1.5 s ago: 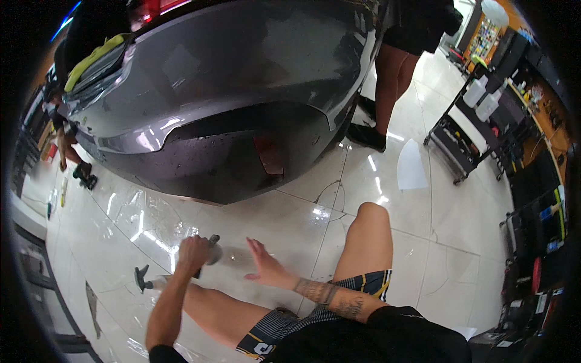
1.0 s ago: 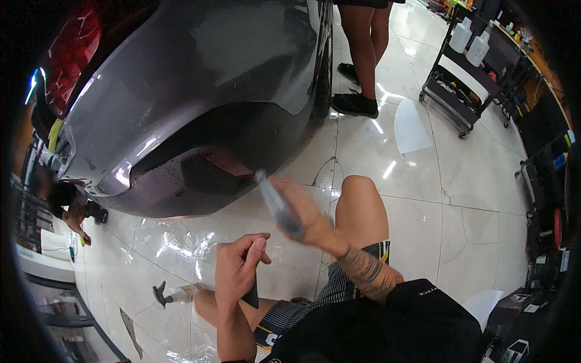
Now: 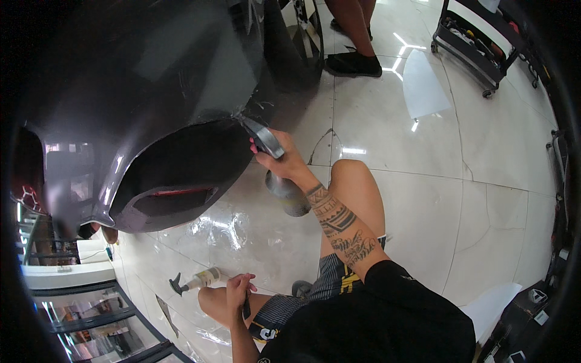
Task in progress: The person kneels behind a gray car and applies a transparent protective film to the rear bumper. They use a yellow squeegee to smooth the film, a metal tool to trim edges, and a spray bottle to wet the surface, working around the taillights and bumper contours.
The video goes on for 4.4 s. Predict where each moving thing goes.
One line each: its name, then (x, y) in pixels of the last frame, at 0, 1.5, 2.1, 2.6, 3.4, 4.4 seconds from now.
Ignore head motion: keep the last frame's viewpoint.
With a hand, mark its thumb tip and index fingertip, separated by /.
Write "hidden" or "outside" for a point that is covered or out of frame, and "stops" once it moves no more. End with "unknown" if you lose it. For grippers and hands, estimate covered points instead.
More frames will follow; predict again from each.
gray spray bottle with yellow label: (283, 184) (230, 211) (194, 238) (189, 241) (164, 231) (194, 245)
small black squeegee: (245, 306) (216, 295) (221, 274) (222, 265) (220, 269) (212, 287)
left hand: (248, 274)/(255, 278) (203, 270)/(215, 270) (205, 251)/(217, 249) (202, 248)/(214, 245) (199, 260)/(204, 256) (193, 271)/(200, 271)
right hand: (257, 153)/(258, 141) (166, 181)/(166, 176) (136, 227)/(137, 224) (139, 233)/(140, 227) (122, 228)/(121, 217) (153, 234)/(148, 225)

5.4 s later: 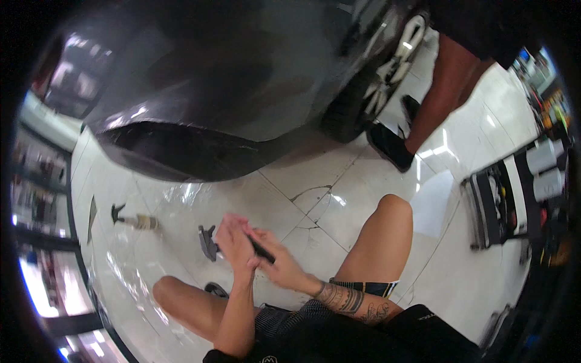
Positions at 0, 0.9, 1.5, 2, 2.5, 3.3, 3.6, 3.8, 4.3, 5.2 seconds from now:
small black squeegee: (260, 249) hidden hidden hidden (310, 161) (290, 156) (420, 18) (337, 9) (262, 22) (83, 155)
left hand: (233, 215)/(241, 221) (266, 166)/(249, 143) (242, 128)/(251, 104) (244, 131)/(253, 99) (319, 197)/(298, 164) (300, 196)/(304, 182) (267, 183)/(271, 167) (271, 182)/(278, 167) (218, 242)/(222, 228) (97, 140)/(73, 121)
right hand: (251, 254)/(247, 230) (305, 202)/(305, 201) (337, 179)/(333, 179) (335, 181)/(332, 182) (299, 171)/(297, 153) (286, 164)/(289, 155) (398, 25)/(394, 24) (342, 20)/(351, 22) unknown

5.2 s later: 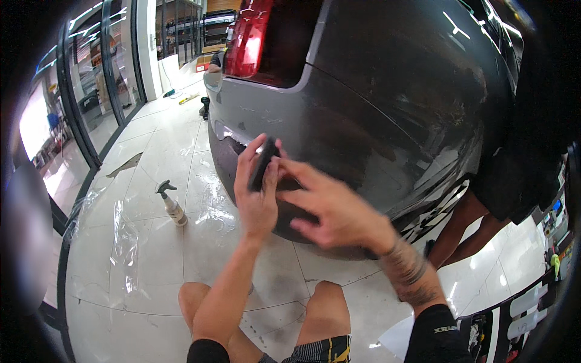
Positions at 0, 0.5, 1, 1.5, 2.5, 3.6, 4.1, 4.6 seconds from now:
small black squeegee: (263, 163) (279, 119) (285, 105) (261, 98) (295, 62) (299, 63) (303, 37) (297, 82)
left hand: (284, 168)/(268, 138) (270, 120)/(285, 95) (273, 115)/(277, 95) (251, 103)/(260, 84) (295, 73)/(294, 60) (311, 62)/(309, 46) (301, 38)/(298, 36) (286, 79)/(312, 70)
right hand: (299, 224)/(283, 199) (410, 61)/(411, 47) (416, 58)/(415, 43) (423, 55)/(421, 38) (420, 59)/(424, 45) (415, 63)/(420, 47) stops

